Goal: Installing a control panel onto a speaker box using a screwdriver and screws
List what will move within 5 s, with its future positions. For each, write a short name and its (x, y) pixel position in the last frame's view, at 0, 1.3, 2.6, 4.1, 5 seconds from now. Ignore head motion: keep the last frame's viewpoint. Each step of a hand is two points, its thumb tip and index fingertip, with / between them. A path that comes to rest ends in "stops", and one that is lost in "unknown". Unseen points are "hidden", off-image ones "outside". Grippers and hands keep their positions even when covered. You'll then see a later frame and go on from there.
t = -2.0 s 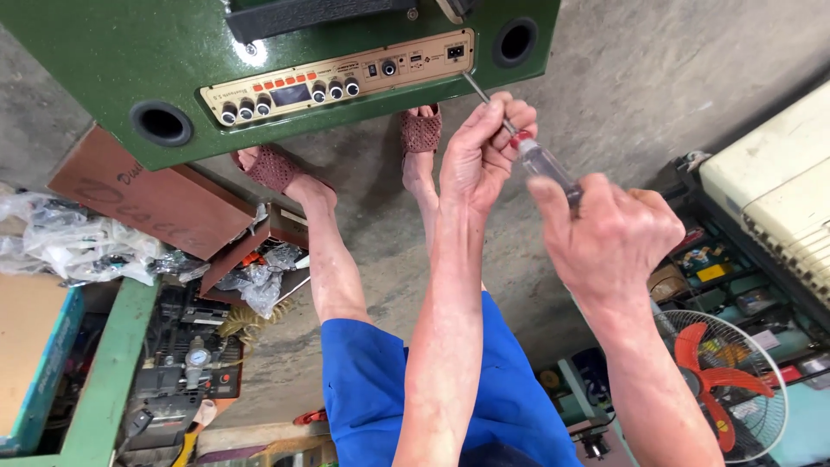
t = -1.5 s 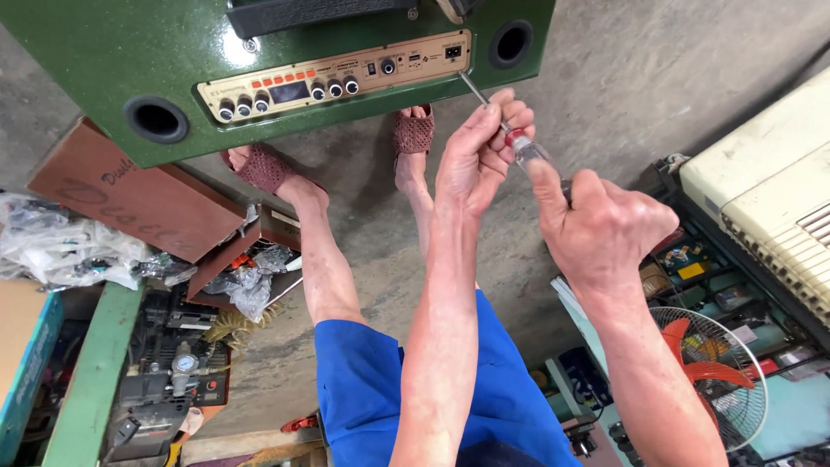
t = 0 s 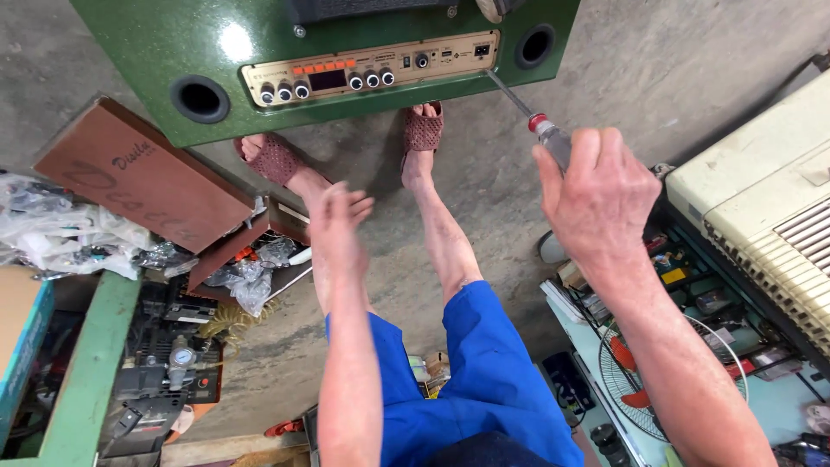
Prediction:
screwdriver with clear and red handle: (539, 125) (544, 128) (234, 176) (533, 254) (577, 217)
small metal screw: hidden hidden hidden (406, 153) (492, 125)
left hand: (343, 191)/(345, 186) (365, 238)/(367, 228) (341, 243)/(344, 235) (388, 154)/(411, 134) (480, 123)/(497, 119)
right hand: (527, 151)/(579, 148) (554, 142)/(582, 145) (237, 206)/(262, 184) (535, 279)/(561, 263) (591, 240)/(613, 228)

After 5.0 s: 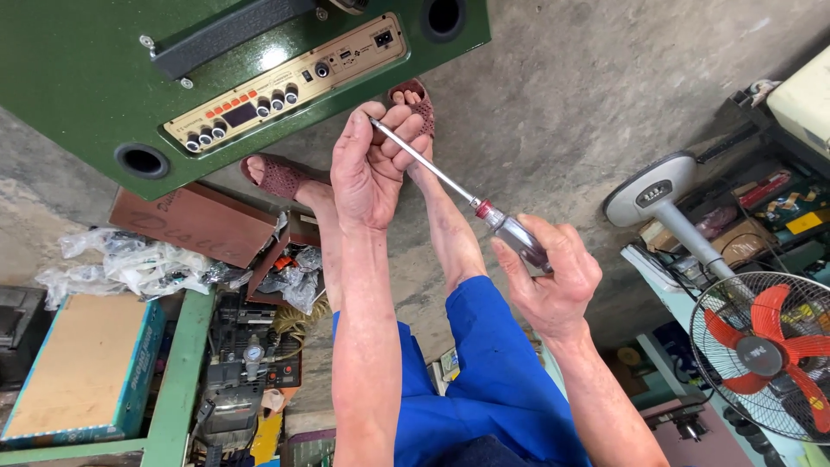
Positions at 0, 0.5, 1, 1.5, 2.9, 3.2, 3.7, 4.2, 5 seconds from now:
screwdriver with clear and red handle: (484, 210) (472, 156) (466, 117) (436, 98) (440, 103) (445, 90) (443, 86) (424, 103) (427, 89)
small metal screw: (372, 119) (398, 60) (395, 37) (350, 23) hidden hidden hidden hidden hidden
left hand: (356, 120)/(376, 111) (390, 69)/(411, 52) (399, 55)/(411, 29) (408, 76)/(422, 53) (429, 69)/(442, 67) (420, 67)/(433, 56) (410, 71)/(423, 51) (400, 83)/(418, 62) (339, 253)/(343, 241)
right hand: (494, 239)/(519, 220) (486, 185)/(498, 165) (476, 151)/(483, 119) (422, 139)/(461, 73) (445, 163)/(461, 127) (468, 105)/(525, 157) (446, 105)/(502, 139) (435, 117)/(444, 106) (427, 105)/(462, 71)

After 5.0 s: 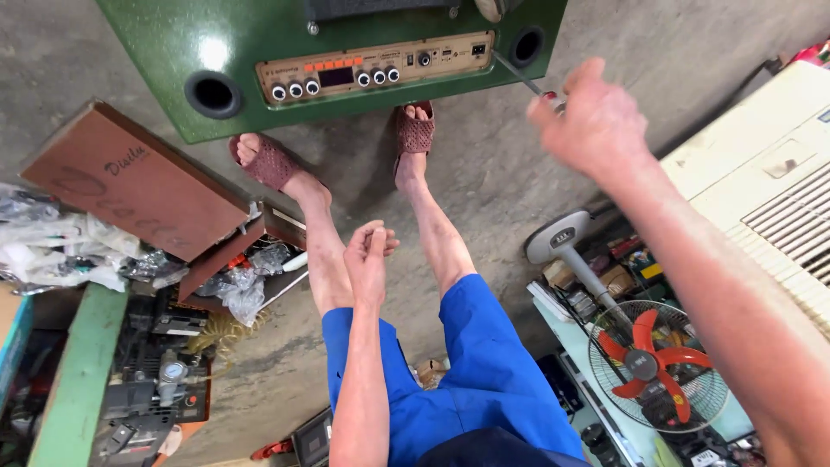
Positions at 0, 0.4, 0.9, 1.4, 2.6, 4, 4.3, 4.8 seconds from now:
screwdriver with clear and red handle: (546, 97) (540, 92) (549, 95) (543, 125) (279, 161) (564, 227) (570, 220) (575, 211)
left hand: (380, 237)/(381, 226) (375, 238)/(377, 229) (373, 239)/(375, 229) (376, 238)/(377, 227) (321, 235)/(324, 226) (454, 136)/(463, 124) (462, 138)/(465, 120) (452, 131)/(451, 106)
right hand: (544, 109)/(580, 90) (568, 105)/(576, 102) (555, 98)/(580, 108) (544, 123)/(567, 136) (279, 180)/(285, 157) (563, 241)/(572, 227) (571, 233)/(581, 219) (575, 224)/(585, 211)

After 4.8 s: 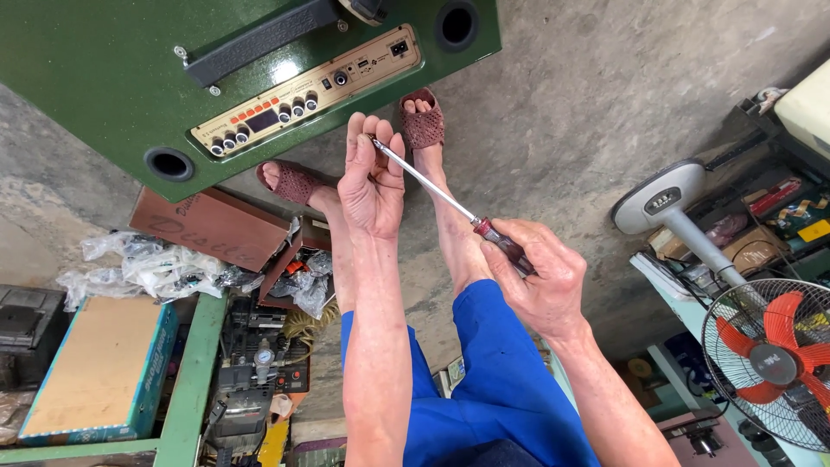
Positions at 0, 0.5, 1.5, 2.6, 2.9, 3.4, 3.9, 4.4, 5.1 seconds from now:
screwdriver with clear and red handle: (481, 226) (479, 210) (483, 98) (519, 114) (508, 108) (489, 92) (484, 89) (486, 89) (498, 106)
small metal screw: (372, 139) (372, 129) (411, 31) (415, 52) (418, 44) (407, 27) (406, 22) (405, 21) (409, 37)
left hand: (360, 143)/(355, 117) (360, 129)/(356, 107) (403, 42)/(409, 27) (405, 60)/(405, 40) (408, 51)/(407, 32) (408, 45)/(397, 23) (407, 42)/(399, 37) (408, 42)/(399, 37) (392, 53)/(403, 33)
right hand: (485, 242)/(494, 225) (481, 225)/(490, 210) (506, 129)/(508, 107) (544, 154)/(567, 130) (536, 145)/(544, 137) (511, 124)/(518, 97) (504, 123)/(511, 96) (506, 125)/(513, 97) (522, 148)/(540, 120)

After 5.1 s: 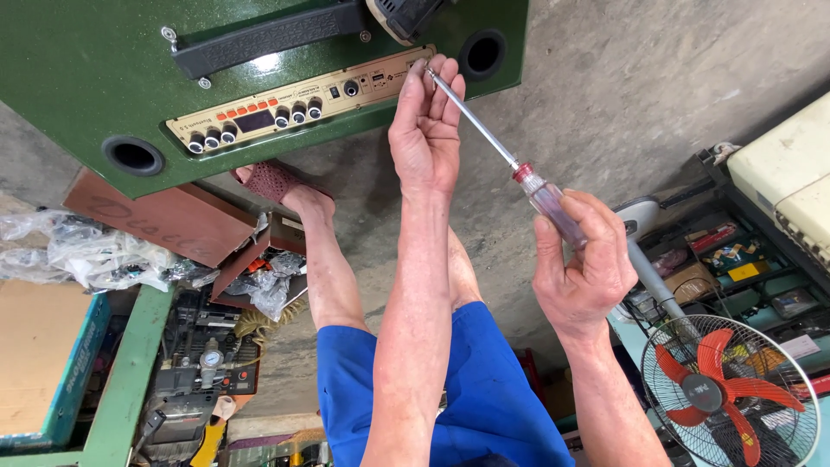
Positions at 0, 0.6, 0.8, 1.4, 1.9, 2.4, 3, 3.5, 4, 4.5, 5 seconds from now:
screwdriver with clear and red handle: (523, 173) (516, 195) (520, 195) (527, 182) (507, 156) (496, 141) (490, 137) (451, 135) (425, 131) (446, 142) (506, 128)
small metal screw: (428, 69) (408, 89) (411, 90) (420, 72) (421, 56) (419, 54) (420, 54) (374, 70) (342, 80) (358, 91) hidden
left hand: (408, 83)/(421, 62) (399, 100)/(402, 75) (399, 101)/(405, 77) (413, 88)/(412, 59) (426, 86)/(417, 76) (424, 83)/(418, 74) (425, 86)/(422, 75) (379, 245)/(379, 233) (361, 285)/(363, 272) (348, 294)/(350, 282) (337, 298)/(339, 285)
right hand: (540, 219)/(566, 200) (534, 238)/(561, 222) (538, 237)/(565, 222) (543, 227)/(575, 208) (527, 202)/(550, 181) (512, 190)/(535, 168) (502, 180)/(523, 155) (465, 158)/(487, 149) (422, 161)/(493, 158) (440, 158)/(522, 170) (510, 127)/(587, 164)

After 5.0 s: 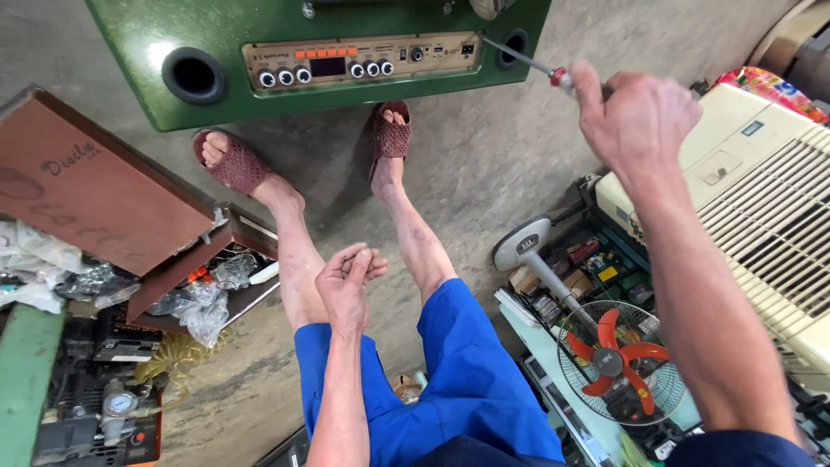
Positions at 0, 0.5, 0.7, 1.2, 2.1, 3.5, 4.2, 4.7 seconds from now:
screwdriver with clear and red handle: (559, 78) (544, 78) (550, 78) (503, 69) (522, 77) (532, 73) stops
left hand: (365, 256)/(363, 245) (369, 259)/(368, 244) (369, 255)/(367, 237) (388, 251)/(387, 240) (382, 242)/(381, 232) stops
right hand: (571, 73)/(615, 106) (561, 68)/(587, 103) (552, 95)/(596, 60) (521, 79)/(558, 65) (554, 89)/(559, 79) (537, 81)/(571, 78) (542, 80)/(569, 83) (549, 80)/(577, 91)

